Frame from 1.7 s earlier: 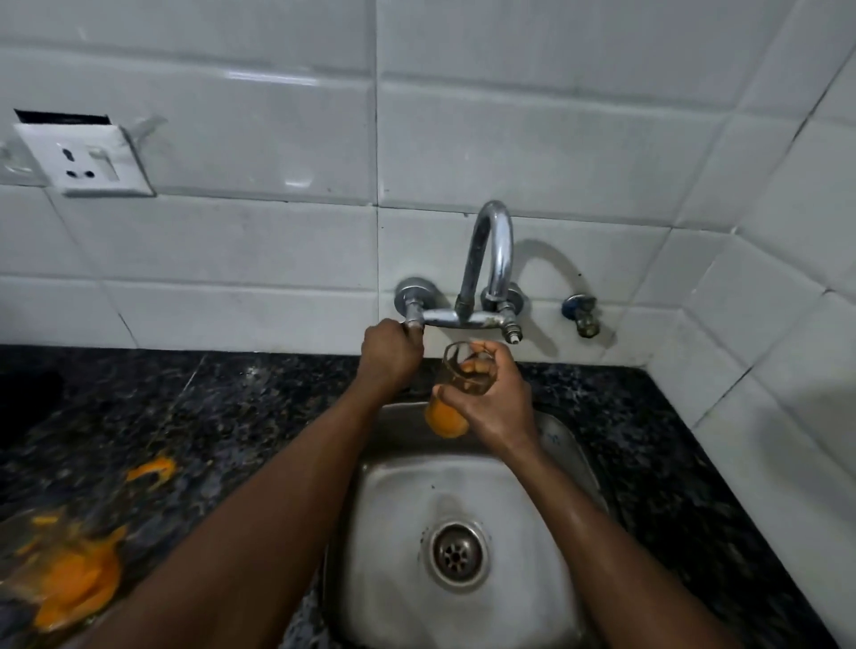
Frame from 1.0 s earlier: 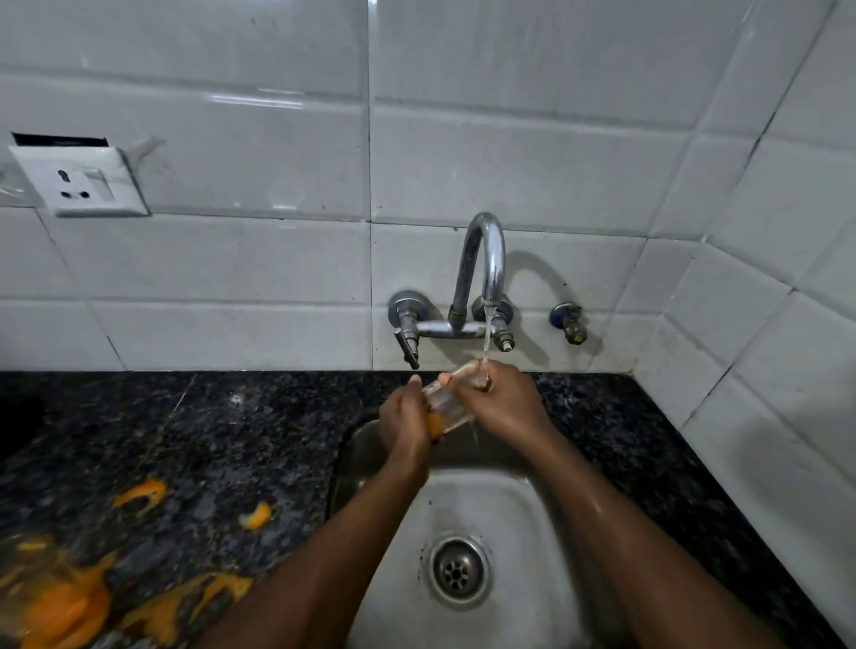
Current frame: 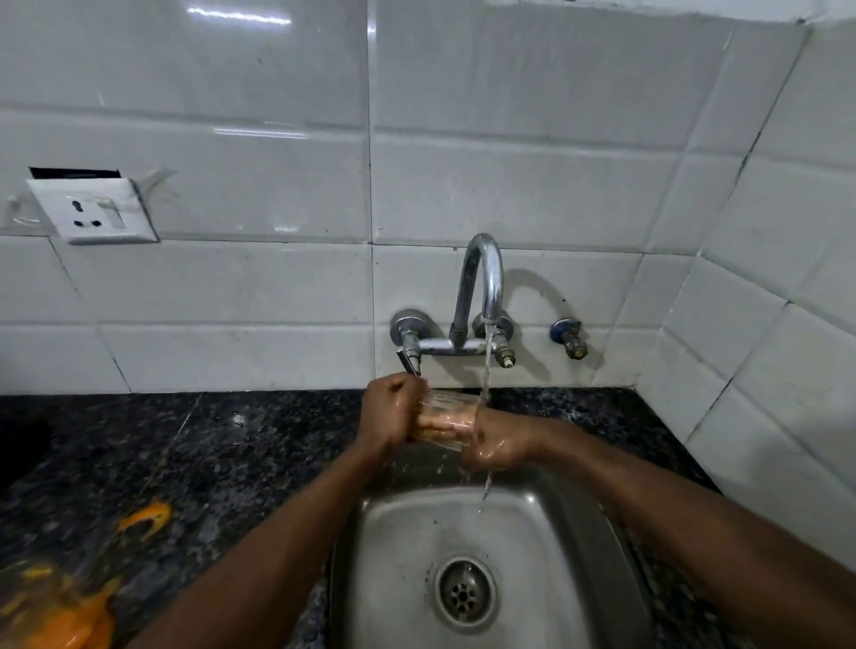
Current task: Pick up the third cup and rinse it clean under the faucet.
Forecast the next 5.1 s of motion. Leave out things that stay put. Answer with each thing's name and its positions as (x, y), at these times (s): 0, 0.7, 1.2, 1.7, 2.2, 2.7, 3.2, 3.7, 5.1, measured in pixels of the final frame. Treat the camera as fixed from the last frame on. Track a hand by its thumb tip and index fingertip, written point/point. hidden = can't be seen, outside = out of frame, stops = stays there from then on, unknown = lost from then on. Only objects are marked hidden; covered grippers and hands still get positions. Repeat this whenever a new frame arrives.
clear glass cup (third): (444, 419) (444, 419) (443, 423) (446, 413) (443, 418) (446, 419) (443, 421) (448, 405) (469, 403)
left hand: (420, 379)/(429, 396) (419, 380)/(427, 397) (426, 389)/(427, 414) (425, 374)/(431, 397) (425, 384)/(427, 405) (429, 379)/(434, 399) (429, 385)/(426, 408) (427, 365)/(434, 386) (458, 356)/(454, 363)
right hand: (463, 467)/(420, 436) (449, 445)/(420, 434) (465, 453)/(430, 431) (438, 452)/(403, 422) (461, 443)/(440, 429) (458, 452)/(422, 421) (462, 449)/(433, 430) (440, 441)/(411, 424) (470, 373)/(458, 396)

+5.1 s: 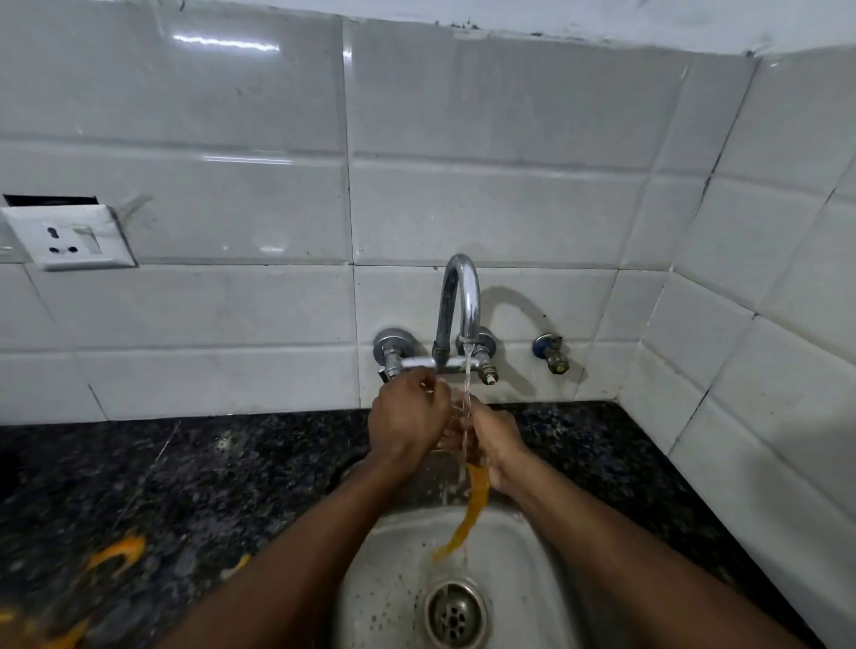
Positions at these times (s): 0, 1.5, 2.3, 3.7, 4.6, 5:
clear glass cup (third): (451, 422) (435, 415) (463, 421) (434, 407) (463, 424) (444, 406)
left hand: (439, 375)/(435, 382) (413, 387)/(447, 412) (465, 364)/(459, 382) (414, 374)/(445, 405) (481, 369)/(467, 372) (420, 361)/(413, 379)
right hand: (451, 391)/(440, 415) (436, 381)/(446, 410) (473, 395)/(452, 412) (433, 366)/(446, 403) (473, 397)/(446, 419) (438, 385)/(450, 376)

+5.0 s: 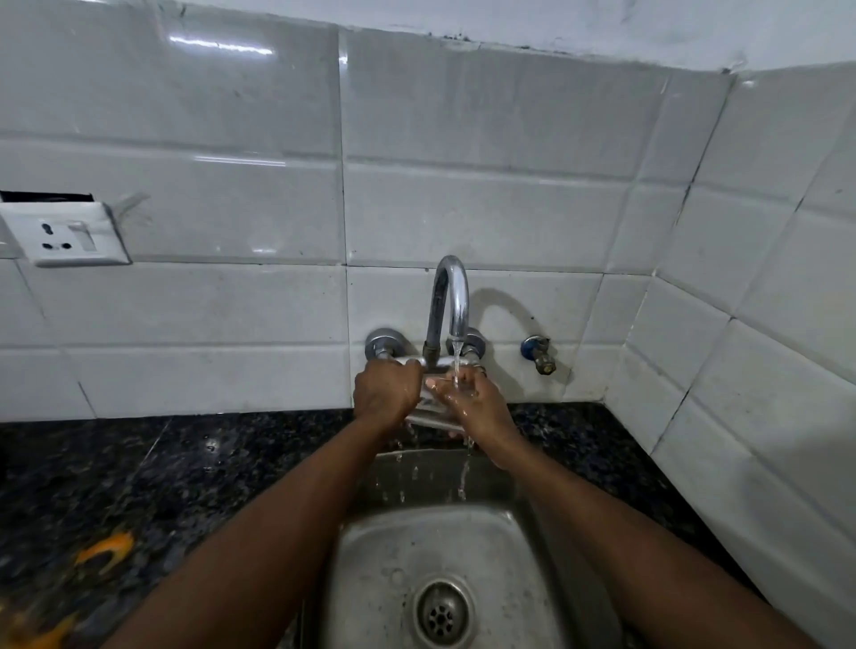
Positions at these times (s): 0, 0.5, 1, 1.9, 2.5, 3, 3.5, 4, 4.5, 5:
clear glass cup (third): (433, 403) (435, 403) (431, 403) (446, 393) (441, 395) (445, 403) (445, 406) (433, 433) (440, 405) (426, 401)
left hand: (411, 359)/(404, 377) (433, 361)/(432, 371) (413, 357)/(417, 381) (403, 344)/(427, 379) (432, 375)/(431, 371) (440, 360)/(442, 373) (448, 365)/(444, 372) (432, 366)/(424, 386) (421, 407)/(453, 428) (400, 372)/(419, 399)
right hand: (428, 382)/(439, 374) (425, 436)/(422, 391) (427, 418)/(426, 366) (419, 407)/(440, 351) (451, 361)/(440, 381) (447, 446)/(429, 388) (439, 449)/(429, 423) (423, 452)/(434, 400) (411, 404)/(450, 381) (424, 368)/(426, 392)

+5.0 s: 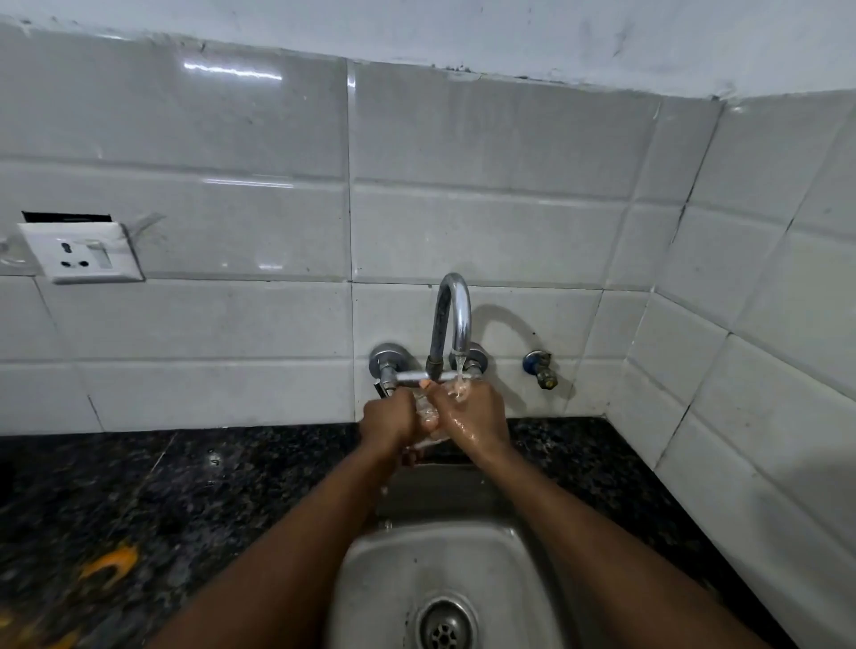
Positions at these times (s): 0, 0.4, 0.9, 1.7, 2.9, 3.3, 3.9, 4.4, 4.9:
clear glass cup (third): (429, 415) (428, 418) (449, 419) (430, 414) (443, 439) (434, 440) (439, 433) (440, 430) (442, 461)
left hand: (404, 386)/(422, 412) (410, 407)/(431, 429) (432, 384)/(446, 406) (403, 386)/(418, 404) (415, 449)/(430, 466) (421, 421)/(445, 442) (424, 381)/(428, 400) (397, 377)/(395, 396) (433, 404)/(423, 428)
right hand: (428, 382)/(430, 405) (423, 387)/(429, 407) (467, 385)/(458, 408) (437, 370)/(435, 398) (424, 398)/(446, 413) (437, 390)/(443, 419) (446, 407)/(442, 418) (423, 426)/(437, 377) (437, 447)/(442, 447)

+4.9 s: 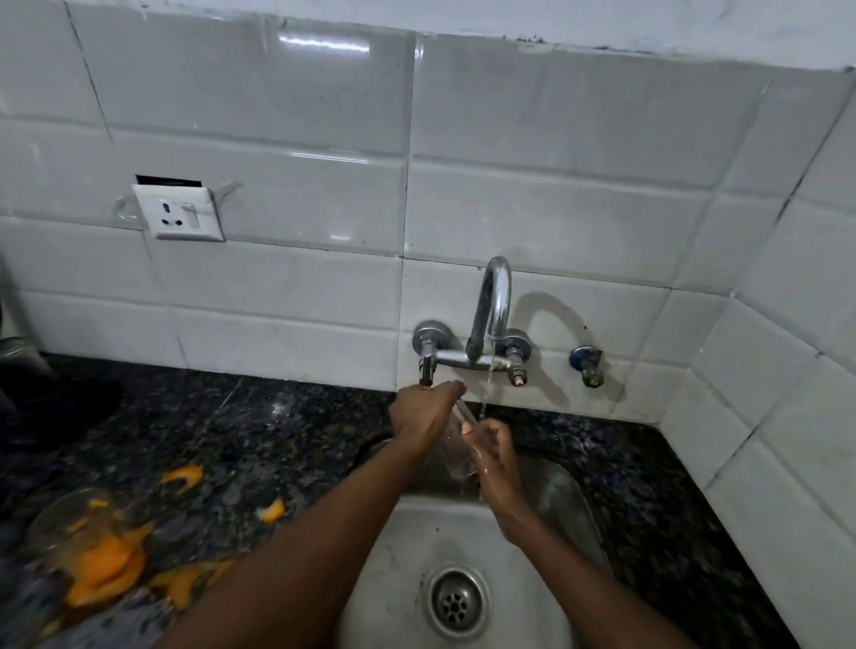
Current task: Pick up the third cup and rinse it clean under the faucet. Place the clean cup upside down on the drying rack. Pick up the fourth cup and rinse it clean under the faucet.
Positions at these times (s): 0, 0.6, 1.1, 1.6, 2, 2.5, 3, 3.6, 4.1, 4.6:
clear glass cup (third): (459, 439) (410, 429) (252, 395) (93, 378) outside outside outside stops
clear glass cup (fourth): (88, 543) (88, 543) (88, 543) (88, 543) (88, 543) (88, 543) (88, 543) (88, 543) (134, 506) (385, 452)
left hand: (463, 384)/(452, 406) (383, 353)/(375, 386) (175, 390)/(160, 416) outside (15, 475)/outside (20, 477)/outside (21, 479)/outside (81, 482)/(42, 524) (103, 476)/(95, 500) (364, 401)/(356, 431)
right hand: (460, 426)/(468, 427) (384, 448)/(405, 391) (225, 409)/(262, 362) (66, 395)/(109, 352) outside/(17, 351) outside outside/(30, 366) (83, 445)/(81, 477) (110, 503)/(115, 456) (366, 459)/(378, 410)

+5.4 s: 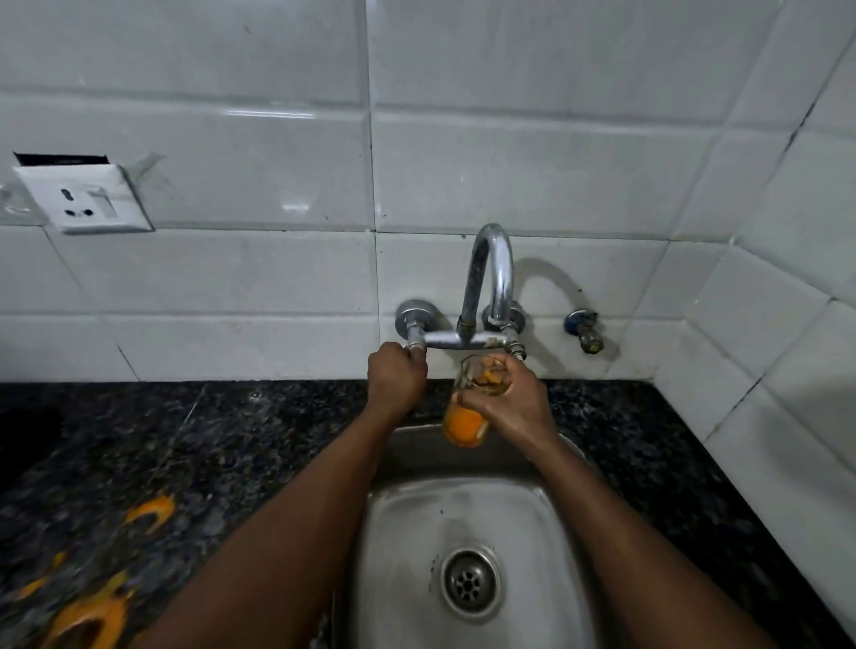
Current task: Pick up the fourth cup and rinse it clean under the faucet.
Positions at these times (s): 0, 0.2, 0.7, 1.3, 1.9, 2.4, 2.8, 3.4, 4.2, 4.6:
clear glass cup (fourth): (475, 400) (474, 407) (467, 417) (442, 416) (442, 423) (454, 417) stops
left hand: (419, 340)/(415, 373) (428, 352)/(427, 391) (433, 404)/(452, 417) (431, 381)/(438, 395) (424, 381)/(432, 402) (433, 380)/(439, 393) (427, 376)/(435, 389) stops
right hand: (454, 399)/(477, 363) (454, 406)/(478, 369) (460, 418)/(478, 389) (462, 467)/(419, 431) (470, 461)/(425, 427) (466, 466)/(419, 423) (455, 470)/(419, 430) (467, 448)/(425, 434) (451, 456)/(421, 427) (467, 452)/(425, 428)

